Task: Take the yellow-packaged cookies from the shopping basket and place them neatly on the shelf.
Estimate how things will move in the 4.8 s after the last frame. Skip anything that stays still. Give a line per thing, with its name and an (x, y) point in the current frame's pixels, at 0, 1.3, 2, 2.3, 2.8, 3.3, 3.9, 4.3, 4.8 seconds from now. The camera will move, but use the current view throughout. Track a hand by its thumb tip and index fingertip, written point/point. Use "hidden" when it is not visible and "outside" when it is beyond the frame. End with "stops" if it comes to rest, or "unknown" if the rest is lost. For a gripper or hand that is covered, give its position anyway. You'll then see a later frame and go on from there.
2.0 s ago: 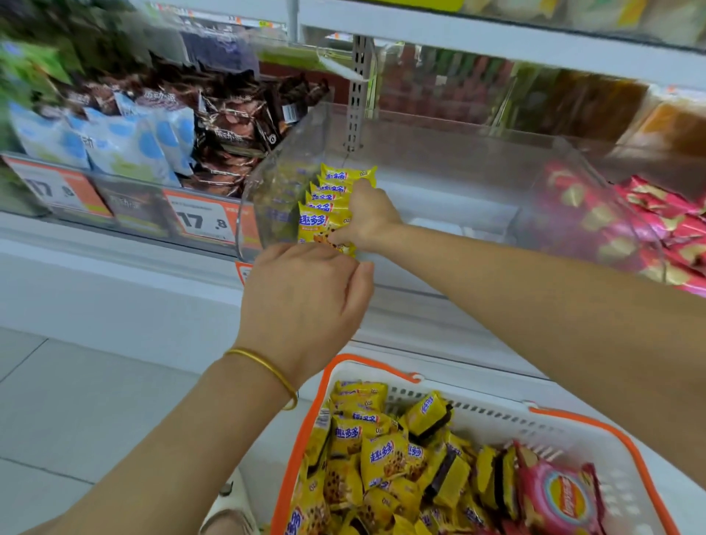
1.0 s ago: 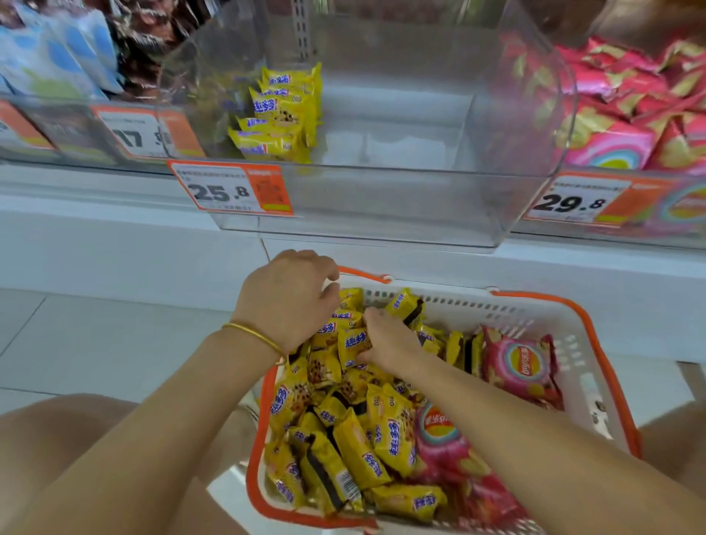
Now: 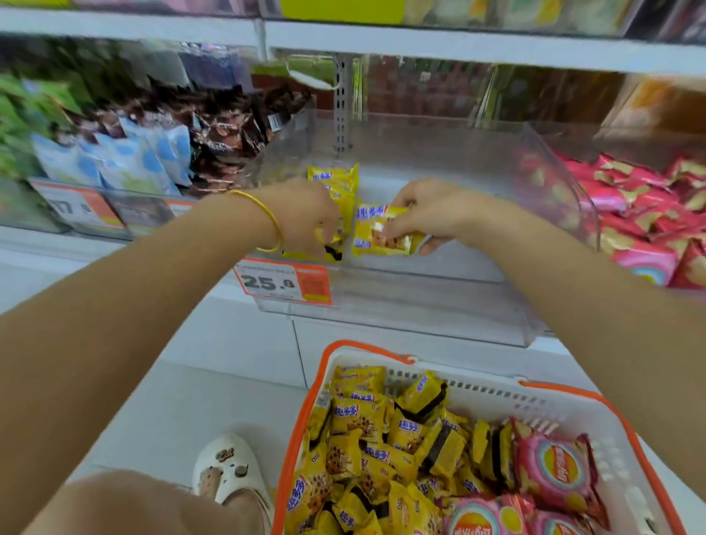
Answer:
yellow cookie packet: (320, 243) (322, 215) (311, 219) stops
yellow cookie packet: (385, 229) (323, 239) (310, 230) stops
yellow cookie packet: (357, 416) (357, 416) (357, 416) (351, 410) (373, 392) (393, 223) (300, 234) (303, 235) (308, 244)
left hand: (325, 247)/(330, 236) (284, 209)/(308, 211) (350, 341)/(356, 343) (343, 356)/(346, 356) (367, 399)/(371, 361) (341, 213)/(333, 189) (317, 252)/(314, 273) (317, 253)/(322, 263) (370, 364)/(362, 358)
right hand: (378, 237)/(384, 223) (305, 244)/(342, 211) (375, 362)/(386, 349) (358, 419)/(362, 390) (373, 408)/(378, 386) (398, 229)/(408, 216) (304, 243)/(322, 214) (304, 244)/(326, 202) (386, 390)/(395, 392)

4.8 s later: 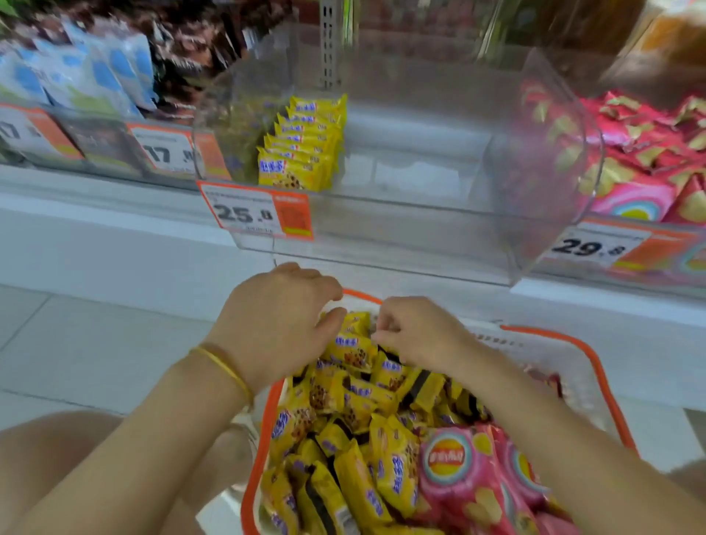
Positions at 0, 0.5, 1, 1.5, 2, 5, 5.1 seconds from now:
yellow cookie packet: (351, 350) (352, 336) (372, 119) (277, 172) (284, 168) hidden hidden
left hand: (353, 299)/(345, 296) (347, 329)/(351, 292) (288, 149)/(289, 125) (298, 217)/(285, 186) (285, 210)/(281, 180) (280, 176)/(300, 183) (277, 180)/(300, 179)
right hand: (370, 331)/(379, 332) (348, 344)/(356, 334) (375, 138)/(389, 123) (302, 162)/(295, 158) (296, 176)/(316, 145) (353, 218)/(348, 200) (337, 219)/(329, 200)

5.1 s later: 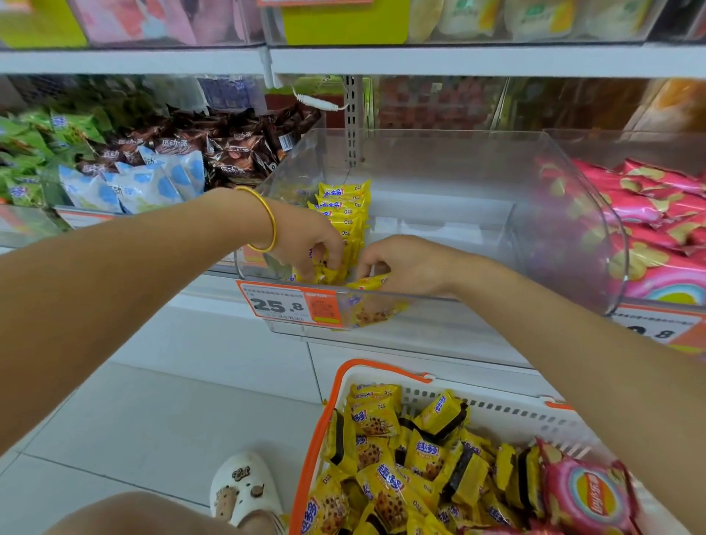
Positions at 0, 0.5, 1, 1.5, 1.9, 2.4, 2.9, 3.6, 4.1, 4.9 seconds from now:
yellow cookie packet: (373, 300) (311, 277) (309, 281) (309, 281) (309, 281) (309, 281) hidden hidden hidden hidden
yellow cookie packet: (388, 493) (388, 493) (388, 493) (388, 493) (383, 486) (386, 422) (383, 260) (387, 288) (326, 301) (319, 302)
left hand: (307, 266)/(328, 262) (312, 237)/(321, 236) (284, 303)/(304, 286) (339, 379)/(357, 372) (340, 378)/(358, 374) (377, 374)/(373, 377) (343, 246)/(321, 279) (336, 227)/(333, 271) (324, 239)/(323, 264) (274, 242)/(303, 241)
right hand: (363, 304)/(355, 284) (328, 276)/(348, 273) (341, 280)/(360, 255) (376, 422)/(376, 420) (373, 468)/(387, 447) (384, 384)/(393, 369) (381, 267)/(374, 241) (399, 284)/(381, 267) (326, 307)/(327, 295) (359, 281)/(342, 288)

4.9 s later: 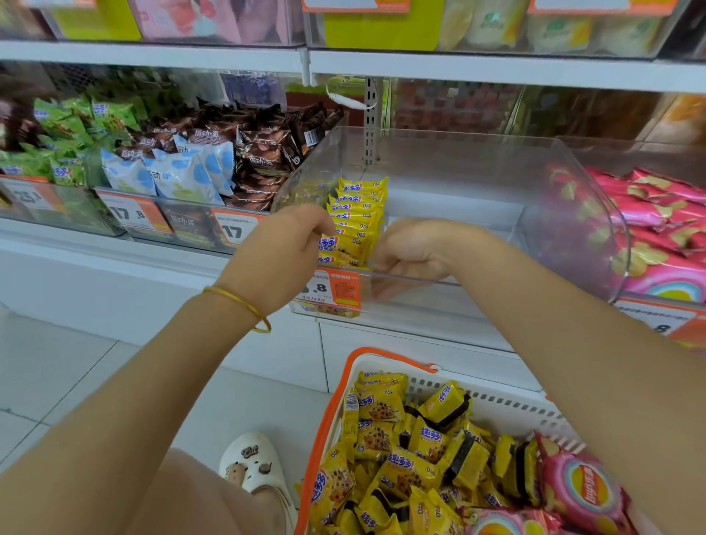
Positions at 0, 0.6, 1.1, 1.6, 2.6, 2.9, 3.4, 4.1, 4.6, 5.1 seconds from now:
yellow cookie packet: outside outside outside (466, 448) (409, 202) (402, 201) (407, 194) stops
yellow cookie packet: hidden hidden hidden hidden hidden hidden (422, 461) (419, 432) (469, 250) (411, 212)
left hand: (304, 227)/(330, 228) (412, 400)/(421, 409) (422, 425)/(420, 430) (464, 443)/(464, 427) (400, 244)/(391, 244) (398, 246)/(387, 250) (416, 334)/(417, 331) (416, 411)/(410, 383) (421, 223)/(404, 208) (383, 243)/(372, 265)
right hand: (378, 269)/(361, 275) (445, 471)/(437, 459) (430, 510)/(449, 502) (475, 397)/(474, 416) (418, 200)/(432, 187) (409, 200)/(433, 181) (456, 275)/(469, 273) (408, 439)/(418, 427) (476, 263)/(488, 248) (415, 218)/(435, 195)

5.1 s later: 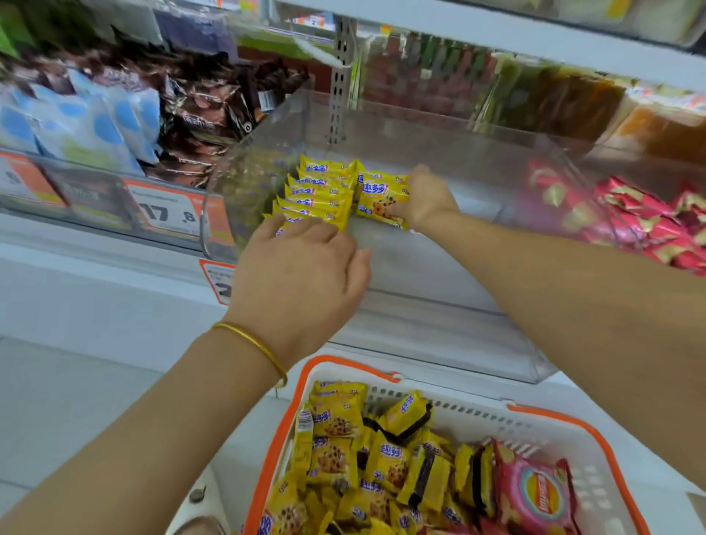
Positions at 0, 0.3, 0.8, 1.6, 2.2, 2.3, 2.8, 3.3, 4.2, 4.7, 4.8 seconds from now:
yellow cookie packet: (387, 461) (387, 461) (387, 461) (374, 433) (472, 234) (437, 209) (375, 213) (379, 207) stops
yellow cookie packet: (405, 415) (405, 415) (405, 415) (405, 415) (405, 415) (405, 415) (405, 415) (405, 415) (397, 425) (434, 454) (439, 432)
left hand: (359, 245)/(341, 267) (357, 246)/(338, 268) (388, 332)/(387, 314) (406, 414)/(396, 382) (404, 196)/(402, 209) (368, 220)/(356, 218) (353, 240)/(342, 248) (378, 269)/(380, 254) (407, 408)/(393, 404) (431, 482)/(430, 409) (443, 445)/(431, 408)
right hand: (387, 210)/(410, 186) (385, 200)/(410, 176) (433, 303)/(454, 304) (381, 453)/(386, 430) (473, 230)/(488, 215) (429, 207)/(445, 196) (378, 198)/(383, 181) (437, 225)/(423, 209) (405, 421)/(408, 400) (430, 416)/(432, 421) (454, 388)/(438, 418)

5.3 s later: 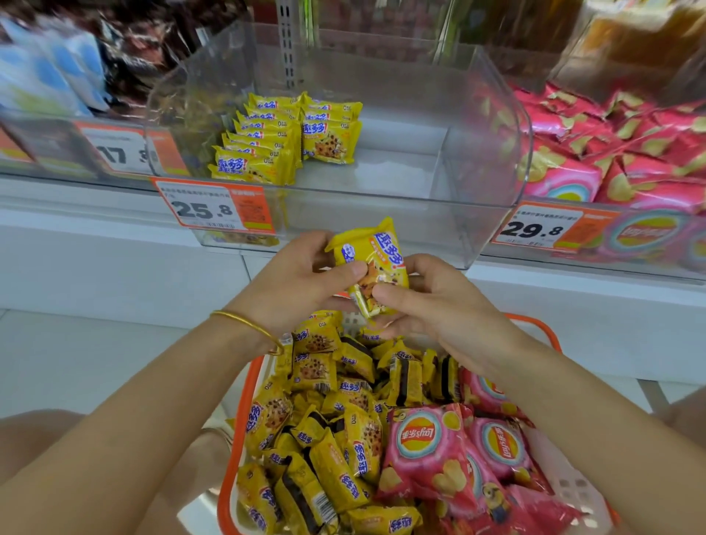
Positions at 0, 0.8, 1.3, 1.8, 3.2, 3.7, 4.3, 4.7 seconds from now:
yellow cookie packet: (372, 265) (328, 151) (325, 145) stops
yellow cookie packet: (405, 381) (405, 381) (405, 381) (397, 379) (373, 329) (372, 341) (333, 153) (321, 155)
left hand: (365, 265)/(367, 255) (290, 158)/(283, 174) (305, 167)/(304, 167) (352, 303)/(342, 305) (366, 270)/(367, 277) (378, 329)/(374, 289) (293, 163)/(288, 176) (293, 158)/(290, 177)
right hand: (369, 289)/(372, 277) (328, 159)/(348, 122) (347, 122)/(363, 82) (385, 391)/(388, 354) (383, 319)/(379, 303) (384, 315)/(374, 280) (348, 158)/(348, 140) (332, 150)/(332, 131)

